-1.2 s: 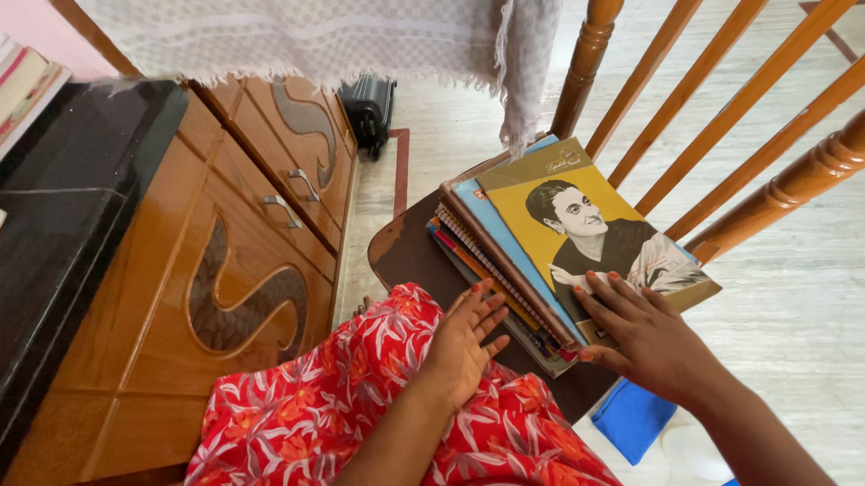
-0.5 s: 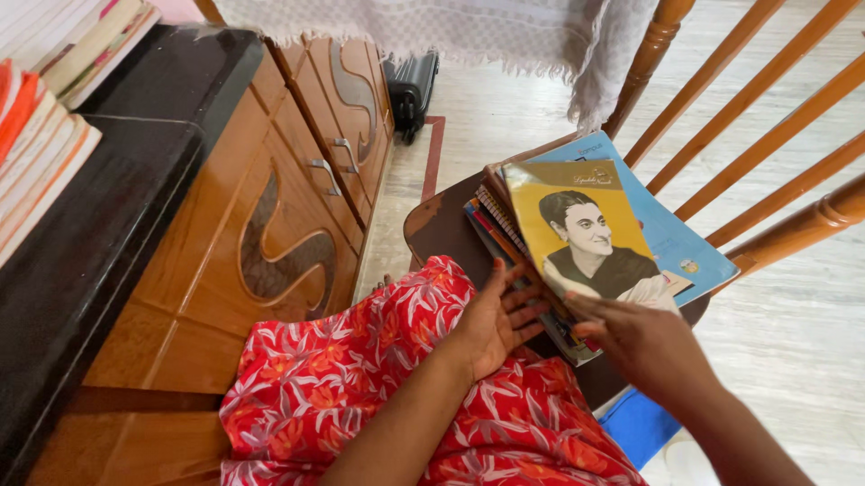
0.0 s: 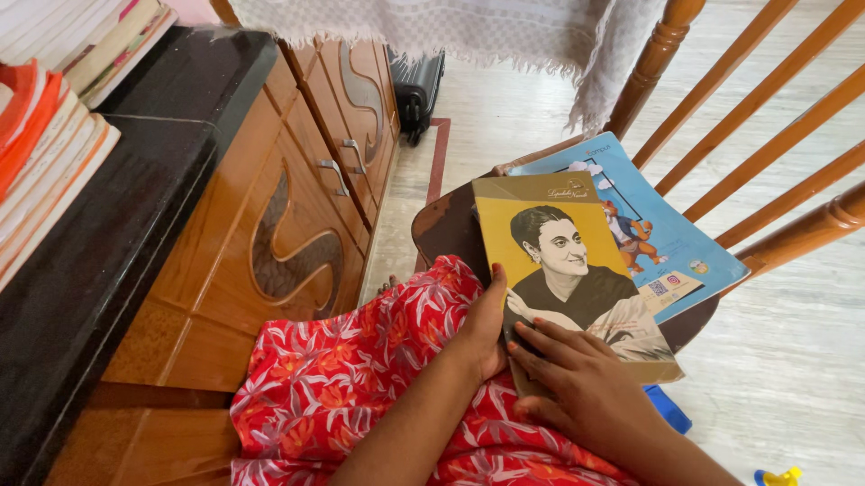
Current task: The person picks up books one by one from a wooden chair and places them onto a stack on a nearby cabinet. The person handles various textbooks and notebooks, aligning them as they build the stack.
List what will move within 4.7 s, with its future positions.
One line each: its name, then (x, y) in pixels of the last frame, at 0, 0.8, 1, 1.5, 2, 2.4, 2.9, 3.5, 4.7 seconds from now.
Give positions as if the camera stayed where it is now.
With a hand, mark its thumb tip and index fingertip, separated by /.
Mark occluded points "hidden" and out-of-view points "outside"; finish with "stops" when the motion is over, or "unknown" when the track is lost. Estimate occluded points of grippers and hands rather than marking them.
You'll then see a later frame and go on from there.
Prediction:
yellow notebook with a woman's portrait: (568, 274) (552, 276) (554, 275) (562, 277) (546, 257) (450, 213) (142, 175) hidden hidden
left hand: (497, 265)/(536, 273) (495, 269)/(533, 274) (495, 268)/(535, 273) (560, 339)/(545, 306) (536, 349)/(528, 302) (443, 332)/(429, 282) outside/(35, 418) unknown
right hand: (516, 407)/(517, 338) (546, 300)/(559, 249) (578, 286)/(599, 240) (590, 287)/(614, 244) (593, 293)/(615, 250) (581, 287)/(567, 267) (418, 327)/(416, 318) outside outside

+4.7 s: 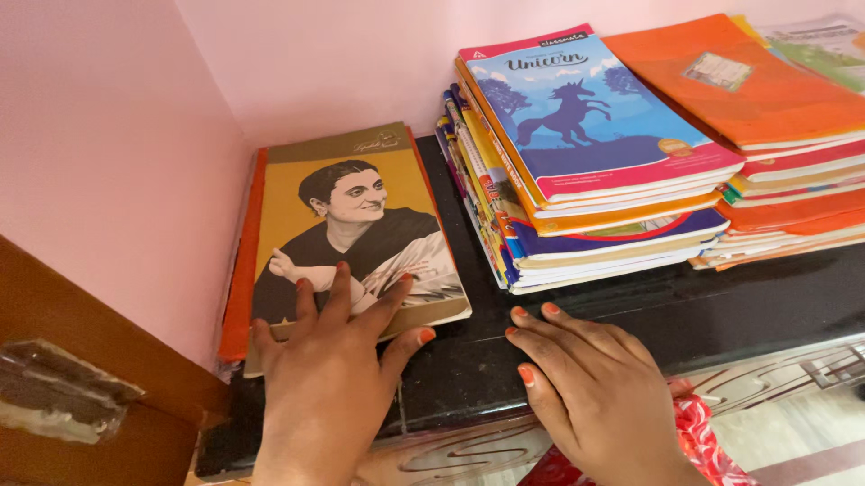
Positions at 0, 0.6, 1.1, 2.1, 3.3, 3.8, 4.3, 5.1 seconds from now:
left hand: (425, 338)/(401, 274) (392, 347)/(383, 276) (421, 332)/(389, 266) outside outside outside outside outside
right hand: (527, 370)/(518, 333) (527, 371)/(520, 334) (537, 389)/(529, 337) outside outside outside outside outside

